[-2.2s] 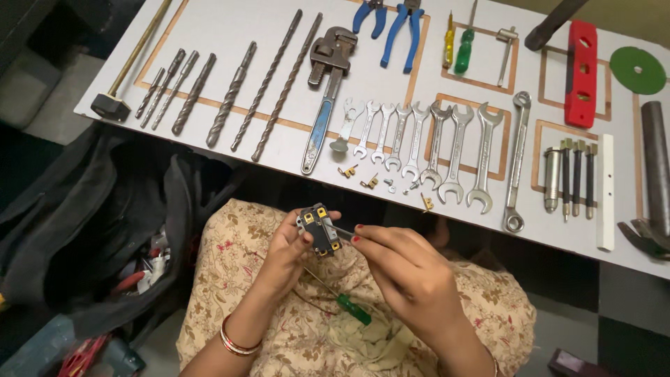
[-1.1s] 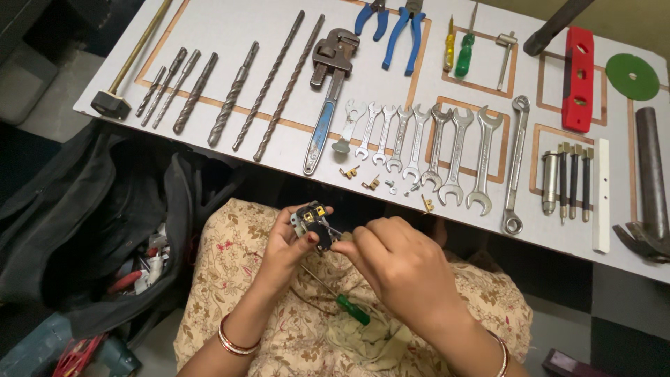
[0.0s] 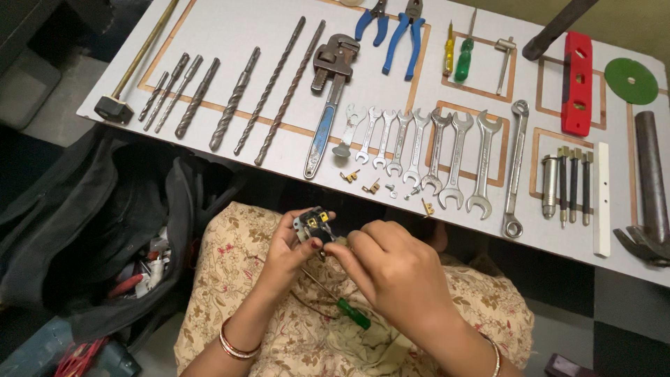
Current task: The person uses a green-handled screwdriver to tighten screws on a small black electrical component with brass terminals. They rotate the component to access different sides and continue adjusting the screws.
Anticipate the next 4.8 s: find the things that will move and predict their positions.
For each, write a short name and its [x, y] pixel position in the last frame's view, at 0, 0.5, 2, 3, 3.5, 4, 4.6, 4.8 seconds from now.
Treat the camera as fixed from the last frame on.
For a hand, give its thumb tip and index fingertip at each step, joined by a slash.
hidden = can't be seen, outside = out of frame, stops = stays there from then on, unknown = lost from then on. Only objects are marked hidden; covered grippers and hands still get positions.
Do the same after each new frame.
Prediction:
black electrical switch with brass terminals: [314, 229] [313, 229] [311, 226] [308, 226] [307, 224] [304, 223] [300, 218] [298, 214]
left hand: [317, 239]/[315, 210] [315, 238]/[313, 211] [313, 235]/[309, 210] [311, 234]/[308, 209] [309, 232]/[304, 206] [308, 232]/[304, 205] [296, 227]/[296, 203] [294, 223]/[291, 197]
right hand: [337, 250]/[350, 239] [352, 261]/[338, 237] [341, 243]/[352, 231] [344, 254]/[336, 232] [346, 252]/[336, 221] [351, 254]/[338, 222] [322, 243]/[337, 227] [339, 253]/[346, 229]

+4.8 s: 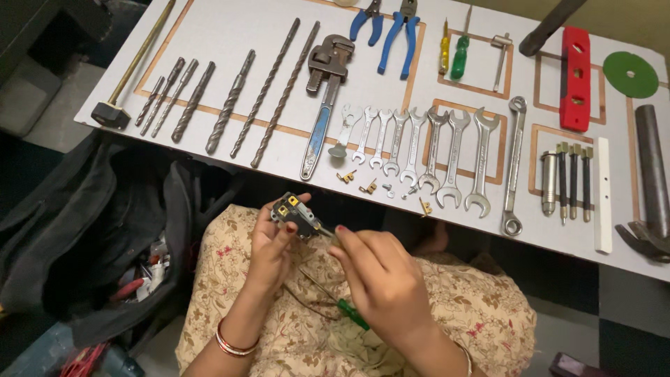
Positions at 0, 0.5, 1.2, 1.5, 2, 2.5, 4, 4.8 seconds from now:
small thin screwdriver with amber handle: [329, 234] [325, 244] [317, 247] [318, 249] [321, 252] [320, 248] hidden [324, 247]
left hand: [292, 223]/[290, 198] [293, 222]/[288, 199] [299, 225]/[290, 200] [301, 229]/[293, 202] stops
right hand: [336, 252]/[342, 229] [348, 272]/[338, 250] [342, 276]/[332, 250] [329, 267]/[330, 244] [322, 265]/[335, 249] [340, 275]/[332, 256] [335, 272]/[335, 250] [347, 270]/[339, 249]

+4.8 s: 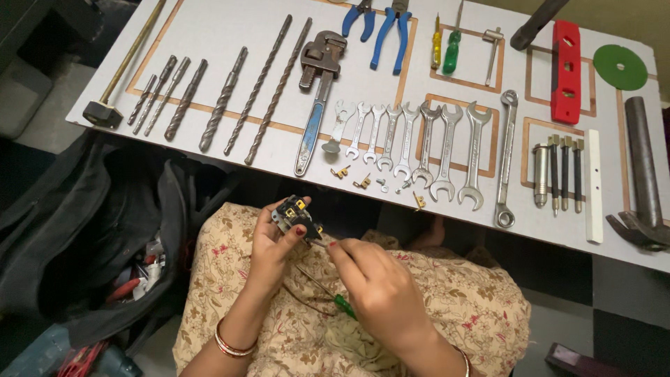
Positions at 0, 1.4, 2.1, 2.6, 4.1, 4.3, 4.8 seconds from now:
black electrical switch with brass terminals: [295, 218] [285, 214] [296, 212] [299, 214] [290, 246] [295, 245] [295, 248]
small thin screwdriver with amber handle: [320, 244] [419, 62] [417, 49] [415, 63] stops
small brass terminal piece: [419, 201] [419, 201] [419, 201] [419, 201] [419, 201] [419, 201] [408, 224]
left hand: [302, 226]/[291, 201] [262, 218]/[284, 195] [277, 216]/[296, 197] [279, 216]/[300, 198] [255, 220]/[296, 224] [263, 220]/[303, 224] [264, 223]/[303, 230]
right hand: [344, 267]/[335, 245] [421, 85]/[429, 100] [424, 59]/[434, 57] [422, 36]/[436, 50] [443, 232]/[446, 221] [426, 221]/[433, 211] [412, 241]/[416, 228]

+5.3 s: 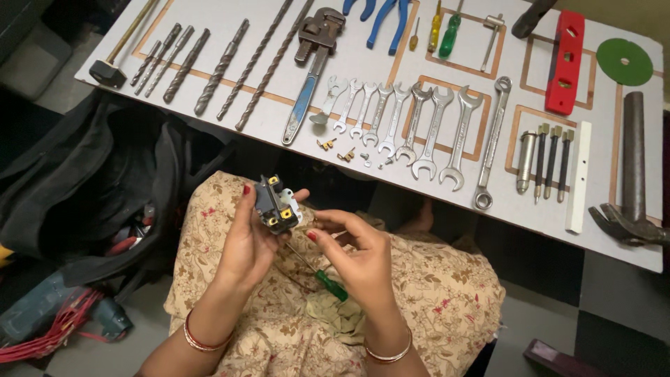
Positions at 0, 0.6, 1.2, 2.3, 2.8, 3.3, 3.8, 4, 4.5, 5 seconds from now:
small brass terminal piece: [313, 222] [298, 227] hidden hidden hidden hidden hidden hidden hidden hidden
small brass terminal piece: [347, 155] [347, 155] [347, 155] [347, 155] [332, 189] [287, 218] [279, 216] hidden hidden hidden
left hand: [246, 188]/[279, 188] [249, 190]/[288, 191] [254, 191]/[290, 193] [246, 184]/[280, 187] [240, 181]/[274, 182] [234, 186]/[264, 181] [237, 189]/[265, 183] [238, 189]/[264, 182] [241, 189]/[268, 183] [247, 192]/[272, 187]
right hand: [315, 234]/[316, 215] [304, 233]/[311, 217] [298, 234]/[299, 220] [345, 177]/[351, 153] [327, 195]/[332, 185] [289, 224]/[293, 209] [285, 229]/[286, 217] [283, 229]/[283, 215] [283, 228]/[293, 218] [283, 230]/[292, 220]

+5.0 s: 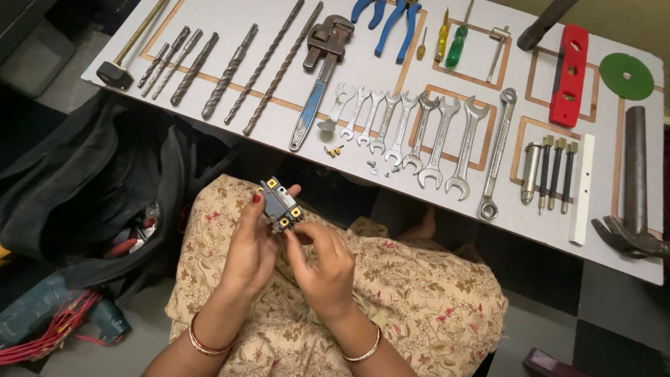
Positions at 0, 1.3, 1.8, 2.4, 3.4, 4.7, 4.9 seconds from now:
black electrical switch with brass terminals: [280, 204] [296, 218] [291, 210] [261, 199] [254, 198] stops
small brass terminal piece: [334, 151] [334, 151] [334, 151] hidden [271, 208] hidden hidden
left hand: [255, 196]/[279, 192] [251, 208]/[279, 178] [280, 209]/[269, 186] [245, 190]/[247, 175] [232, 187]/[249, 187] [241, 200]/[246, 173] [240, 202]/[251, 172]
right hand: [290, 235]/[299, 226] [302, 243]/[316, 200] [293, 234]/[310, 197] [329, 164]/[324, 144] [283, 224]/[279, 214] [271, 230]/[276, 224] [265, 237]/[271, 231]

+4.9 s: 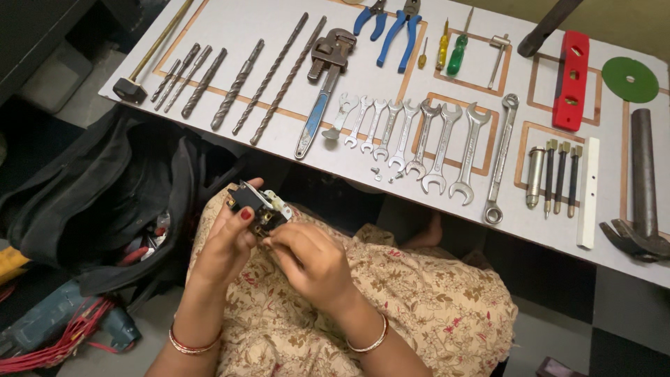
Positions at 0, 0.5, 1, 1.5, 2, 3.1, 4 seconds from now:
black electrical switch with brass terminals: [258, 207] [252, 195] [246, 188] [261, 197] [260, 195] [276, 205] [284, 208]
tiny silver screw: [390, 180] [390, 180] [390, 180] [390, 180] [390, 180] [327, 214] hidden
left hand: [248, 212]/[258, 182] [245, 204]/[249, 189] [253, 203]/[221, 161] [265, 213]/[247, 173] [268, 207]/[246, 177] [286, 219]/[257, 180] [296, 222]/[260, 186]
right hand: [272, 246]/[277, 240] [363, 214]/[363, 206] [484, 216]/[491, 209] [302, 243]/[295, 211] [322, 216]/[322, 194] [341, 210]/[344, 203] [309, 228]/[319, 197]

